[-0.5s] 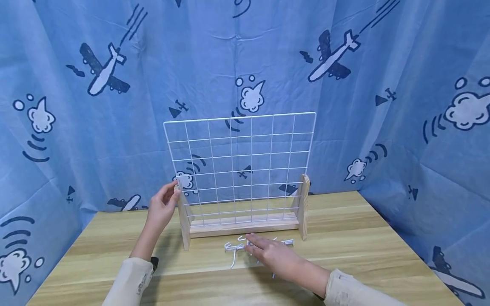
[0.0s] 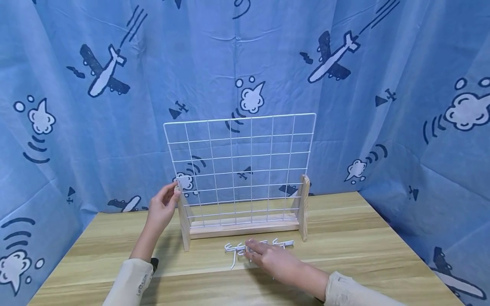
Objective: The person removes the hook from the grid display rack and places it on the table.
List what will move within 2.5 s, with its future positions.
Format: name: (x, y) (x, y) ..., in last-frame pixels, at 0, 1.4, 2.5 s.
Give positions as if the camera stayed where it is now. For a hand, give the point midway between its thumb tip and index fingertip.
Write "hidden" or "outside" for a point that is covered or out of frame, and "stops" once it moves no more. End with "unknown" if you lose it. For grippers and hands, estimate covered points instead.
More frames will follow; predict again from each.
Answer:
right hand: (258, 256) (253, 267) (255, 274)

